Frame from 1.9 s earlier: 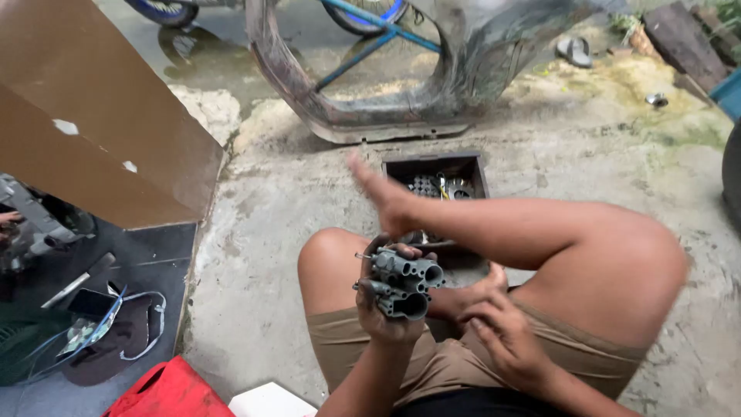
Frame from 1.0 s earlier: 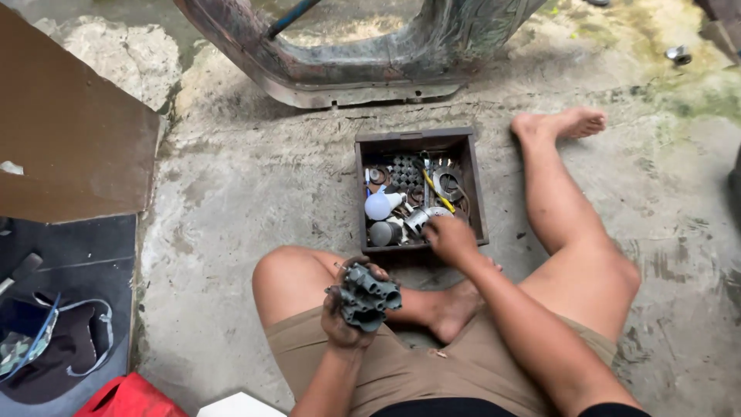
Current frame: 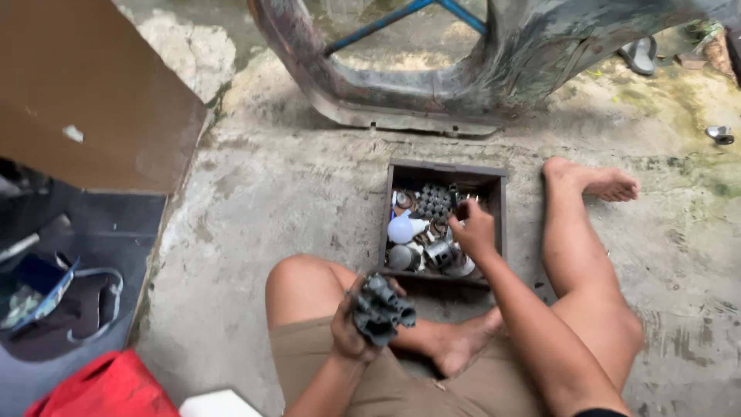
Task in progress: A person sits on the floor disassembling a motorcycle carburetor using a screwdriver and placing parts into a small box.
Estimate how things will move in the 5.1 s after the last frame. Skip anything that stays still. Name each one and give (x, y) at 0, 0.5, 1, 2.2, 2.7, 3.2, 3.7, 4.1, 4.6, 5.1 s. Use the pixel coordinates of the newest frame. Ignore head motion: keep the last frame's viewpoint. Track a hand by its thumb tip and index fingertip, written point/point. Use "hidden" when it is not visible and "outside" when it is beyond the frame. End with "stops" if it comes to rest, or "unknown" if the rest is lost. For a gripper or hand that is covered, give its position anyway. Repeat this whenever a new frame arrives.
grey metal carburetor body: (381, 309) (436, 289) (440, 309) (476, 285) (484, 293) (489, 293) (489, 264) (444, 292) (460, 306) (475, 306)
yellow-handled wire brush: (459, 215) (480, 327) (500, 337) (500, 316) (506, 324) (512, 321) (522, 311) (512, 362) (487, 348) (501, 335)
left hand: (351, 293)/(382, 273) (409, 268)/(443, 242) (419, 293)/(448, 258) outside/(535, 403) unknown
right hand: (452, 217)/(461, 207) (486, 318)/(486, 309) (503, 317)/(506, 314) (478, 315)/(490, 284) (486, 313)/(496, 283) (483, 318)/(498, 287) (466, 310)/(518, 255) (528, 372)/(511, 349) (502, 341)/(503, 338) (515, 328)/(514, 325)

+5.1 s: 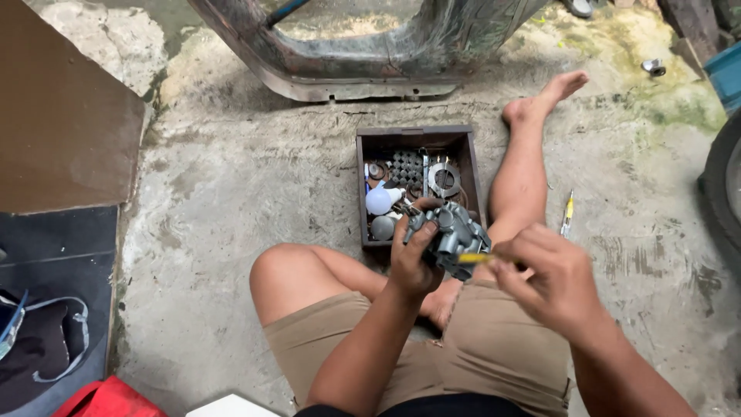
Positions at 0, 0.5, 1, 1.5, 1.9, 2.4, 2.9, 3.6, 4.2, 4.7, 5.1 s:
grey metal carburetor body: (456, 240) (458, 239) (454, 241) (446, 239) (438, 236) (450, 245) (450, 253) (449, 255) (462, 257) stops
yellow-handled wire brush: (489, 258) (508, 240) (491, 255) (496, 260) (509, 234) (522, 252) (528, 247) (526, 249) (523, 256) (511, 254) (523, 252)
left hand: (430, 227)/(441, 203) (441, 231)/(448, 205) (435, 234)/(443, 206) (423, 233)/(430, 201) (403, 238)/(419, 199) (422, 241)/(434, 209) (431, 252)/(438, 209) (432, 256)/(447, 218) (448, 265)/(454, 224) (445, 259)/(451, 216) (447, 253)/(461, 214)
right hand: (496, 253)/(495, 250) (499, 248)/(501, 243) (482, 257)/(493, 259) (499, 261)/(503, 260) (502, 244)/(509, 250) (499, 265)/(511, 262) (510, 267)/(519, 263) (500, 268)/(525, 260) (486, 278)/(512, 265) (469, 285)/(500, 268) (477, 273)/(510, 252)

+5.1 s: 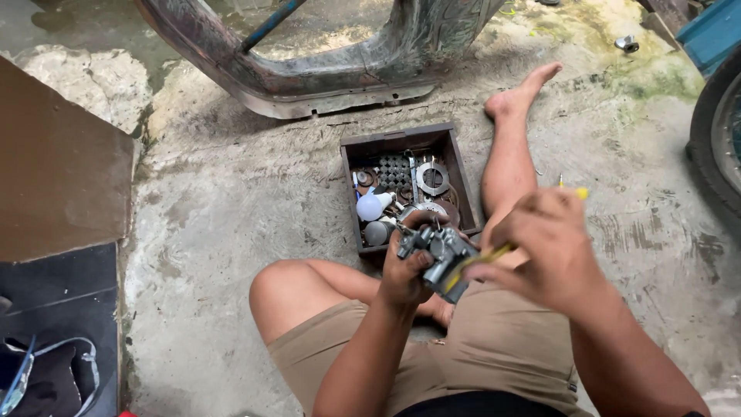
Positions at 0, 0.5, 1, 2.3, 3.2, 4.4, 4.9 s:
grey metal carburetor body: (445, 258) (454, 249) (449, 251) (449, 262) (442, 279) (438, 245) (442, 247)
yellow-handled wire brush: (501, 251) (509, 232) (522, 226) (508, 260) (502, 248) (500, 245) (497, 254)
left hand: (429, 260)/(439, 220) (437, 249)/(453, 221) (438, 232)/(454, 217) (403, 228)/(444, 223) (420, 225)/(451, 237) (403, 223)/(437, 213) (402, 222)/(448, 210)
right hand: (460, 277)/(490, 252) (469, 255)/(495, 234) (490, 234)/(516, 227) (478, 267)/(501, 255) (472, 267)/(499, 250) (477, 255)/(494, 249) (470, 263)/(495, 249)

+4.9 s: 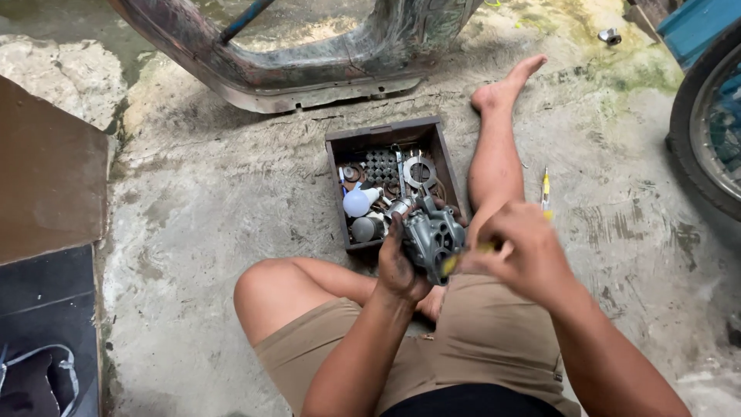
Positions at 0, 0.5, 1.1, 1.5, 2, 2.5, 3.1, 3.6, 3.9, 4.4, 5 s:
grey metal carburetor body: (433, 240) (438, 244) (441, 245) (444, 252) (446, 255) (446, 255) (443, 256) (435, 255) (430, 251) (436, 260) (443, 261)
yellow-handled wire brush: (489, 247) (502, 239) (504, 242) (490, 258) (494, 267) (484, 284) (511, 246) (504, 260) (503, 255) (517, 246) (502, 266)
left hand: (393, 214)/(439, 202) (401, 214)/(448, 208) (403, 228)/(443, 210) (412, 235)/(451, 215) (418, 241)/(443, 207) (419, 242)/(446, 209) (410, 237)/(442, 208) (393, 229)/(433, 207) (386, 225)/(427, 201) (401, 236)/(437, 214) (413, 247)/(445, 219)
right hand: (461, 256)/(486, 242) (473, 254)/(498, 241) (466, 263)/(493, 249) (462, 259)/(490, 246) (465, 272)/(498, 256) (459, 285)/(491, 271) (469, 261)/(504, 250) (467, 271)/(500, 257) (467, 272)/(498, 261) (471, 262)/(506, 249) (460, 285)/(492, 271)

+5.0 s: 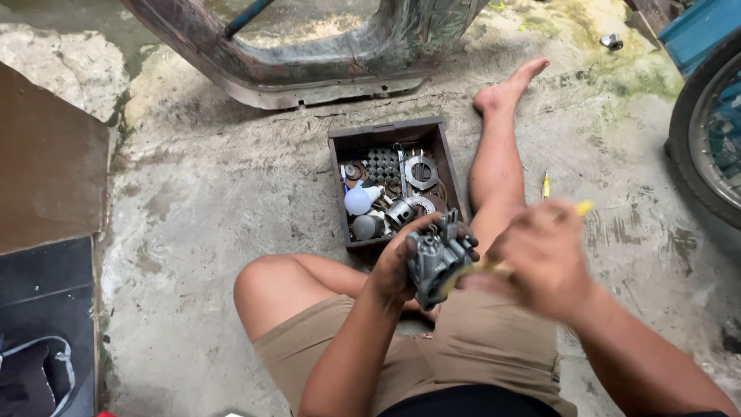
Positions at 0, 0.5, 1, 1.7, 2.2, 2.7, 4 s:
grey metal carburetor body: (439, 258) (439, 252) (434, 250) (437, 249) (436, 246) (427, 235) (428, 235)
yellow-handled wire brush: (498, 262) (495, 253) (502, 254) (497, 268) (482, 285) (494, 267) (484, 256)
left hand: (409, 244)/(441, 216) (408, 238)/(442, 214) (399, 227)/(441, 213) (402, 230)/(447, 216) (400, 228)/(448, 213) (412, 221)/(421, 201) (432, 214)/(414, 202)
right hand: (456, 281)/(487, 267) (454, 277)/(484, 261) (464, 274)/(492, 262) (466, 269)/(496, 259) (457, 287)/(485, 276) (461, 273)/(493, 266) (459, 255)/(489, 248)

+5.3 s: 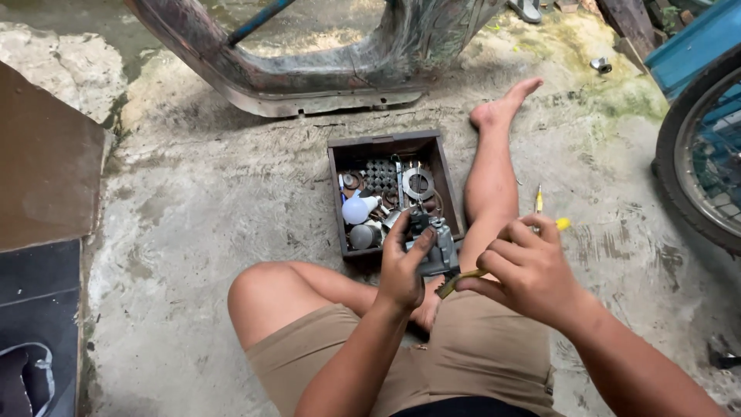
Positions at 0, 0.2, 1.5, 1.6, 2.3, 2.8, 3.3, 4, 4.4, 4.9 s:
grey metal carburetor body: (432, 246) (430, 257) (444, 257) (445, 256) (445, 259) (442, 255) (436, 257) (435, 262) (440, 260) (446, 283)
yellow-handled wire brush: (486, 269) (498, 249) (507, 256) (502, 266) (508, 265) (502, 264) (500, 258) (504, 238) (500, 267) (496, 271)
left hand: (428, 235)/(424, 218) (437, 241)/(437, 223) (450, 265)/(448, 222) (451, 269)/(449, 223) (454, 258)/(454, 228) (454, 255)/(447, 225) (447, 256)/(442, 228) (451, 287)/(441, 228) (425, 266)/(447, 226) (437, 278)/(460, 245)
right hand: (461, 270)/(490, 262) (463, 261)/(498, 252) (469, 271)/(502, 259) (472, 272)/(504, 262) (480, 276)/(510, 259) (474, 277)/(502, 259) (467, 272)/(496, 256) (474, 253)/(502, 239) (467, 276)/(495, 260) (469, 283)/(495, 266)

